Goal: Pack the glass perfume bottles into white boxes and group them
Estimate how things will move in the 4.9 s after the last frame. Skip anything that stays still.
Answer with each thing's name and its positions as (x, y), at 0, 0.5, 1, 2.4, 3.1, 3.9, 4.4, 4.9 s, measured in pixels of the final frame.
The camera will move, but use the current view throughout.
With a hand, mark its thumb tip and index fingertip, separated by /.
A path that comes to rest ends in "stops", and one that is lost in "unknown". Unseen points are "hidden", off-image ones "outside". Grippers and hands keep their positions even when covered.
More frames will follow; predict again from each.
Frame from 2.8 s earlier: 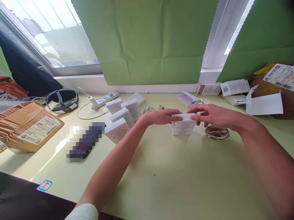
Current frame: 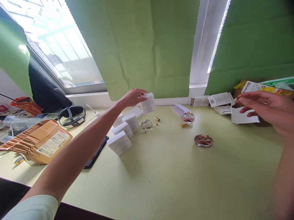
closed white perfume box: (147, 103) (143, 115) stops
white box with rose picture: (221, 99) (221, 99) (221, 99) (191, 112) (168, 137) stops
left hand: (147, 99)/(148, 94) (141, 112)/(143, 108) (147, 105)/(148, 98) (169, 132)/(169, 125) (160, 130)/(160, 127) (160, 130)/(162, 128) stops
right hand: (239, 100)/(239, 98) (257, 105)/(261, 101) (222, 101)/(227, 95) (198, 117)/(206, 102) (173, 147)/(175, 132) stops

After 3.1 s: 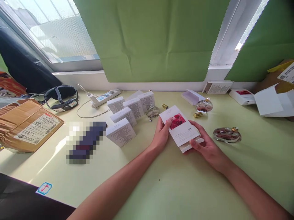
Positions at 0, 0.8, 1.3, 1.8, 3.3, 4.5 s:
white box with rose picture: (180, 128) (180, 128) (179, 128) (179, 128) (180, 131) (223, 126)
left hand: (172, 119)/(170, 115) (171, 119)/(173, 116) (172, 119)/(173, 117) (173, 119)/(174, 117) (174, 120)/(176, 120) (171, 125)/(169, 114)
right hand: (190, 140)/(189, 122) (192, 142)/(189, 122) (191, 143)/(189, 122) (190, 143)/(188, 123) (191, 146)/(188, 123) (225, 140)/(218, 130)

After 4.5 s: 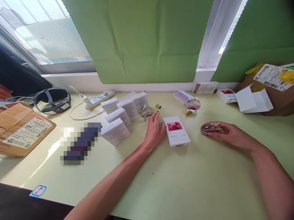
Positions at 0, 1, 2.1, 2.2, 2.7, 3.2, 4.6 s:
round glass perfume bottle: (212, 129) (189, 132) (181, 136) stops
small spray nozzle: (158, 111) hidden (160, 123) (160, 123) (161, 125) (163, 123) (183, 127)
left hand: (163, 123)/(161, 113) (160, 118)/(164, 110) (169, 120)/(170, 120) (171, 121)/(171, 122) (171, 124)/(171, 122) (171, 123)/(172, 121) (182, 130)/(185, 126)
right hand: (210, 134)/(205, 126) (188, 136)/(184, 130) (178, 139)/(175, 135) stops

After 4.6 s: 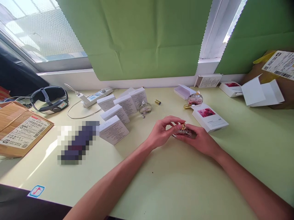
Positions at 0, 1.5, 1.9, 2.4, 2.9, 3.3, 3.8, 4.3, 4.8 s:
left hand: (182, 127)/(186, 123) (184, 130)/(186, 122) (183, 135)/(180, 119) (182, 134)/(181, 121) (183, 134)/(182, 124) (182, 134)/(182, 124) (183, 134)/(181, 124) (182, 134)/(182, 125) (173, 123)/(174, 115)
right hand: (178, 136)/(176, 131) (180, 136)/(184, 117) (183, 135)/(182, 123) (184, 134)/(182, 125) (184, 134)/(182, 124) (184, 133)/(182, 125) (184, 133)/(182, 125) (184, 132)/(181, 126) (182, 136)/(184, 118)

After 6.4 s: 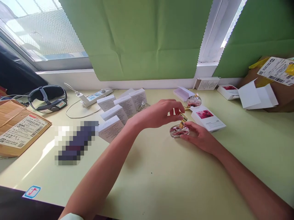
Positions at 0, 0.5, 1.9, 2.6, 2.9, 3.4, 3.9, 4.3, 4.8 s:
gold bottle cap: (182, 116) (183, 119) (182, 125) stops
left hand: (185, 118)/(185, 115) (186, 119)/(187, 117) (193, 116)/(183, 125) (190, 115)/(182, 125) stops
right hand: (182, 136)/(180, 124) (182, 136)/(180, 125) (182, 135)/(180, 127) (182, 135)/(180, 126) (182, 135)/(179, 126) (182, 135)/(179, 127) (182, 135)/(179, 127) (181, 135)/(179, 128) (193, 133)/(191, 114)

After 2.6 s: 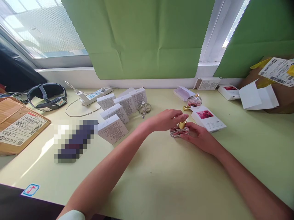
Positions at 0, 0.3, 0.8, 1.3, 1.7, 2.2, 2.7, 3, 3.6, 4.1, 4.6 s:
white box with rose picture: (209, 119) (209, 119) (209, 119) (209, 119) (209, 119) (209, 119) (208, 119) (219, 110) (230, 122) (215, 130) (215, 130)
white cardboard box insert: (184, 94) (184, 94) (184, 94) (184, 94) (184, 94) (184, 94) (184, 94) (184, 94) (186, 92) (186, 74) (235, 88)
left hand: (190, 115)/(182, 125) (190, 115)/(182, 125) (189, 115)/(182, 125) (188, 116)/(183, 125) (189, 118)/(182, 127) (189, 117)/(184, 126) (189, 117)/(184, 126) (184, 108)/(181, 114) (185, 97)/(188, 89) (179, 75)/(180, 72) (220, 98)/(229, 94)
right hand: (181, 135)/(179, 126) (181, 135)/(179, 126) (181, 135)/(179, 126) (181, 135)/(179, 127) (181, 135)/(179, 128) (192, 133)/(191, 115) (201, 122)/(214, 111) (225, 110)/(219, 105) (249, 115)/(215, 110) (235, 107)/(225, 101) (242, 83)/(230, 74)

